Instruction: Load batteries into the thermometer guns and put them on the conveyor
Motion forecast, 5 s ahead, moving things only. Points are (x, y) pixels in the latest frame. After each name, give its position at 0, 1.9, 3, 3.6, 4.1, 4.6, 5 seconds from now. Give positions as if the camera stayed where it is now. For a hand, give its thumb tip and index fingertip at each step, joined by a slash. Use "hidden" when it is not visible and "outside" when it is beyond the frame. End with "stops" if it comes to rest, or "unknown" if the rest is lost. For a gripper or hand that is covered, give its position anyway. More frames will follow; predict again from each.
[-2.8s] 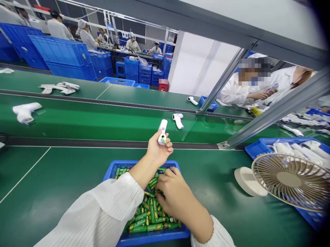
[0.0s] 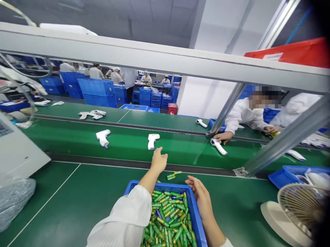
white and purple thermometer gun: (103, 137) (151, 135) (220, 161) (208, 158) (211, 157) (213, 157) (218, 159)
green battery: hidden hidden (202, 179) (193, 173) hidden hidden hidden
green battery: hidden hidden hidden hidden hidden (200, 172) (203, 178)
left hand: (168, 153)/(164, 148) (147, 135)/(148, 138) (190, 159)/(195, 164) (188, 158)/(193, 164) unknown
right hand: (195, 179)/(188, 176) (194, 177)/(188, 177) (205, 184)/(205, 182) (200, 190)/(195, 176) unknown

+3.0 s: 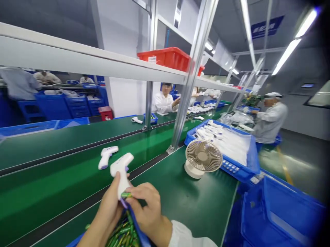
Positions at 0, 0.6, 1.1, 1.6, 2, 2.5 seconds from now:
white and purple thermometer gun: (122, 174) (114, 178) (113, 175) (113, 173) (119, 175) (121, 177)
green battery: (126, 195) (118, 194) hidden hidden hidden hidden
green battery: hidden hidden hidden (126, 186) (128, 192) hidden
right hand: (131, 199)/(130, 197) (129, 207)/(118, 198) unknown

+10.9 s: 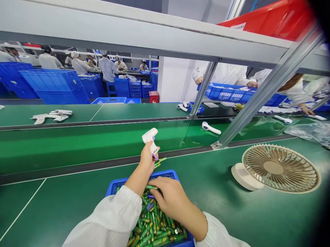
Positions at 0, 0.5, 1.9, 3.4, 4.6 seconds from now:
white and purple thermometer gun: (151, 140) (169, 144) (156, 145) (176, 147) (153, 135)
green battery: (151, 187) (170, 164) (159, 154) hidden hidden
left hand: (152, 142)/(154, 144) (169, 147)/(173, 150) (158, 145)/(161, 147) (173, 149)/(177, 153) (143, 141)/(141, 137)
right hand: (154, 189)/(149, 188) (170, 168)/(173, 172) (162, 192)/(161, 193) (180, 169)/(177, 159) (178, 158)/(174, 157)

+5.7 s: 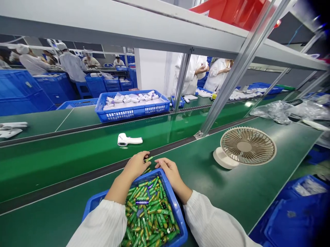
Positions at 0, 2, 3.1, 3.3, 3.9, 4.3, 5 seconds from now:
small bunch of green batteries: (147, 160) (147, 165) (163, 154) (167, 153) (165, 155) (164, 154) (162, 156)
left hand: (150, 163)/(151, 153) (151, 153)/(149, 159) (158, 155)/(157, 153) (160, 155)/(161, 153) (161, 157)/(162, 157) stops
right hand: (159, 159)/(155, 163) (145, 201)/(142, 192) (166, 156)/(161, 154) (166, 156)/(163, 153) (164, 157)/(162, 155) (167, 154)/(165, 151) (163, 157)/(159, 161)

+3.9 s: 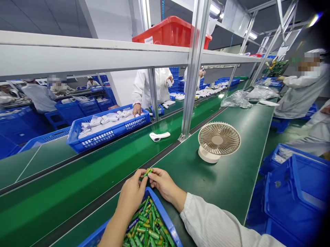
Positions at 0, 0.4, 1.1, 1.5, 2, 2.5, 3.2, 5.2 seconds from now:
right hand: (148, 175)/(147, 173) (151, 171)/(149, 167) (146, 175)/(145, 180) (147, 174)/(146, 176) (148, 174)/(148, 175) (149, 173)/(147, 173) (149, 175)/(149, 173) (148, 169)/(148, 169)

